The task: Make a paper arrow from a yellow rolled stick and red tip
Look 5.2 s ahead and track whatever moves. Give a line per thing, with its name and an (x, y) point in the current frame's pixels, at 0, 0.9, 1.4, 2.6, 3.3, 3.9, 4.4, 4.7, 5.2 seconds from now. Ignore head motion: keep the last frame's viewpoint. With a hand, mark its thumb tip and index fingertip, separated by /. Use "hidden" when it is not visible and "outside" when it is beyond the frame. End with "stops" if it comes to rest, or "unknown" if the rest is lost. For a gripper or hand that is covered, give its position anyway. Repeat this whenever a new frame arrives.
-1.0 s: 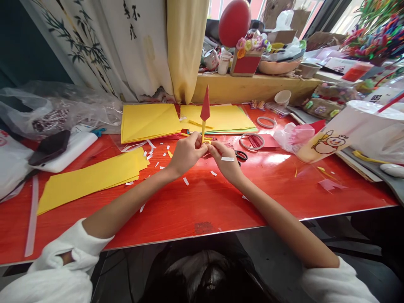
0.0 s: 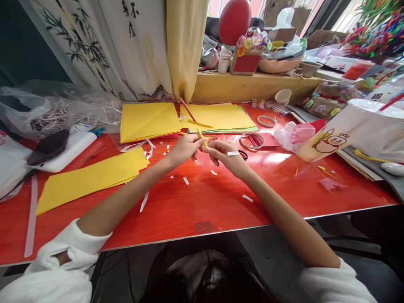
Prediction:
paper arrow with yellow stick and red tip: (196, 125) (207, 140) (203, 157) (203, 157) (206, 147) (206, 146) stops
small white strip of double-sided tape: (233, 153) (212, 135) (207, 144) (217, 140) (205, 143) (206, 142) hidden hidden hidden
left hand: (208, 140)/(202, 148) (206, 134)/(205, 137) (205, 144)/(203, 149) (212, 142)/(210, 144) (199, 147)/(204, 148) (205, 142)/(204, 144) (206, 144)/(213, 140) (205, 144)/(209, 143) (208, 143)/(207, 146)
right hand: (207, 148)/(208, 153) (209, 148)/(212, 151) (211, 145)/(211, 150) (223, 139)/(220, 139) (208, 151)/(207, 134) (210, 149)/(211, 132) stops

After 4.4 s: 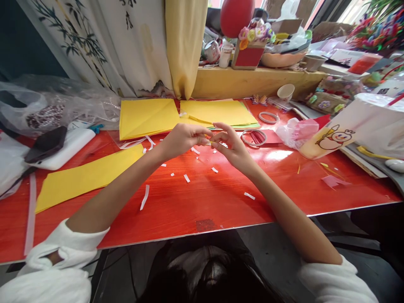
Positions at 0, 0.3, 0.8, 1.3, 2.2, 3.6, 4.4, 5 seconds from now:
paper arrow with yellow stick and red tip: (208, 141) (208, 141) (209, 141) (209, 144) (215, 165) (210, 153) (212, 155) (219, 135)
small white strip of double-sided tape: hidden hidden hidden (213, 138) (214, 133) (217, 130) (220, 134) hidden
left hand: (207, 141)/(215, 137) (207, 140)/(210, 140) (209, 140)/(208, 143) (213, 139)/(212, 139) (204, 125)/(206, 129) (215, 128)/(219, 130) (217, 144)/(222, 139) (219, 130)/(216, 137)
right hand: (214, 144)/(213, 126) (213, 144)/(213, 127) (213, 143)/(214, 125) (218, 138)/(218, 122) (214, 143)/(212, 129) (224, 134)/(223, 117) (225, 133)/(224, 118) (220, 140)/(224, 119)

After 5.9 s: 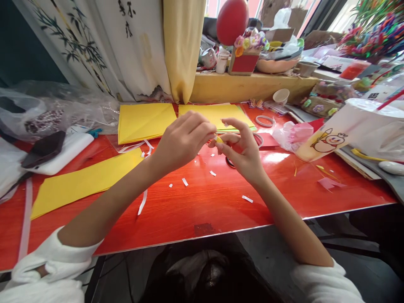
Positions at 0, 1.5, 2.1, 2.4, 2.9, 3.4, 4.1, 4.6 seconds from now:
left hand: (212, 137)/(215, 133) (213, 143)/(221, 142) (218, 139)/(219, 141) (217, 139)/(222, 139) (215, 140)/(222, 140) (214, 143)/(220, 143) (209, 140)/(221, 140) (213, 135)/(217, 131)
right hand: (218, 146)/(223, 123) (219, 146)/(225, 128) (221, 147)/(227, 128) (222, 147)/(228, 130) (220, 147)/(227, 134) (219, 150)/(226, 135) (220, 149)/(226, 135) (223, 145)/(229, 133)

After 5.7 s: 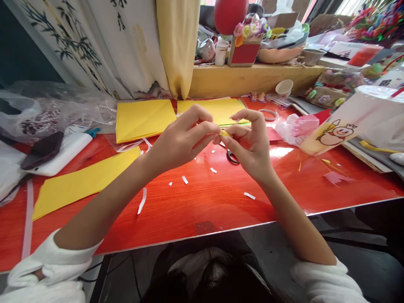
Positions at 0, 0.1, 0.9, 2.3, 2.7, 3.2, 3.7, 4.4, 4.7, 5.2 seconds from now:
paper arrow with yellow stick and red tip: (224, 135) (225, 135) (225, 136) (222, 145) (224, 160) (233, 169) (235, 170) (233, 169) (226, 161) (216, 159)
left hand: (214, 136)/(219, 135) (214, 139)/(219, 136) (216, 139)/(220, 135) (216, 125)/(222, 119) (222, 137)/(232, 134) (219, 140)/(220, 141) (218, 141)/(218, 145) (221, 143)/(221, 147) (224, 144)/(223, 149) (217, 146)/(216, 152)
right hand: (224, 140)/(230, 122) (224, 141)/(230, 122) (227, 142)/(231, 130) (232, 136)/(241, 120) (232, 134)/(235, 106) (230, 135)/(229, 115) (229, 135)/(227, 119) (227, 138)/(225, 119) (227, 140)/(227, 120) (228, 146)/(222, 125)

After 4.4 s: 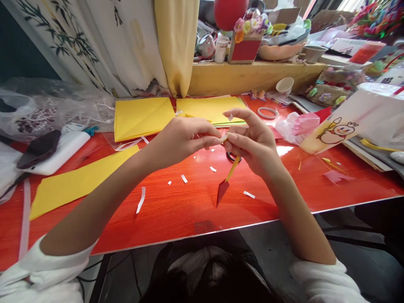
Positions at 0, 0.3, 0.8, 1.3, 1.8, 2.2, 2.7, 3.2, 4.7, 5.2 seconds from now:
paper arrow with yellow stick and red tip: (233, 167) (226, 160) (216, 157) (227, 148) (228, 143) (228, 142) (229, 143) stops
left hand: (221, 141)/(221, 145) (224, 142)/(223, 147) (217, 144)/(216, 150) (219, 148)/(218, 154) (218, 136)/(224, 138) (218, 138)/(224, 139) (220, 140)/(224, 140) (219, 140)/(223, 140) (224, 143)/(224, 145) (224, 146)/(225, 146)
right hand: (227, 136)/(225, 116) (227, 138)/(227, 118) (228, 144)/(222, 123) (224, 153)/(222, 130) (221, 151)/(228, 125) (225, 149)/(237, 136) (225, 150)/(238, 137) (225, 150)/(239, 137) (225, 152)/(247, 141) (226, 152)/(248, 141)

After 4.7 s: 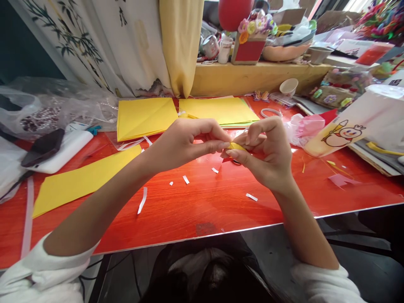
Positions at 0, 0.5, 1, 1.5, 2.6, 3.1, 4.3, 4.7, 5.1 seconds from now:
paper arrow with yellow stick and red tip: (234, 147) (234, 148) (233, 148) (233, 148) (234, 147) (233, 139) (260, 126) (259, 127) (257, 128)
left hand: (228, 145)/(228, 147) (229, 148)/(229, 148) (229, 148)/(228, 150) (229, 149)/(228, 150) (230, 146)/(227, 147) (228, 137)/(228, 130) (224, 136)/(223, 142) (221, 138)/(220, 143) (218, 138)/(219, 144)
right hand: (229, 155)/(252, 143) (230, 155)/(253, 143) (229, 155)/(251, 146) (229, 155)/(250, 146) (228, 154)/(249, 147) (226, 151)/(247, 146) (229, 146)/(234, 157) (228, 146)/(233, 156) (227, 147)/(231, 155)

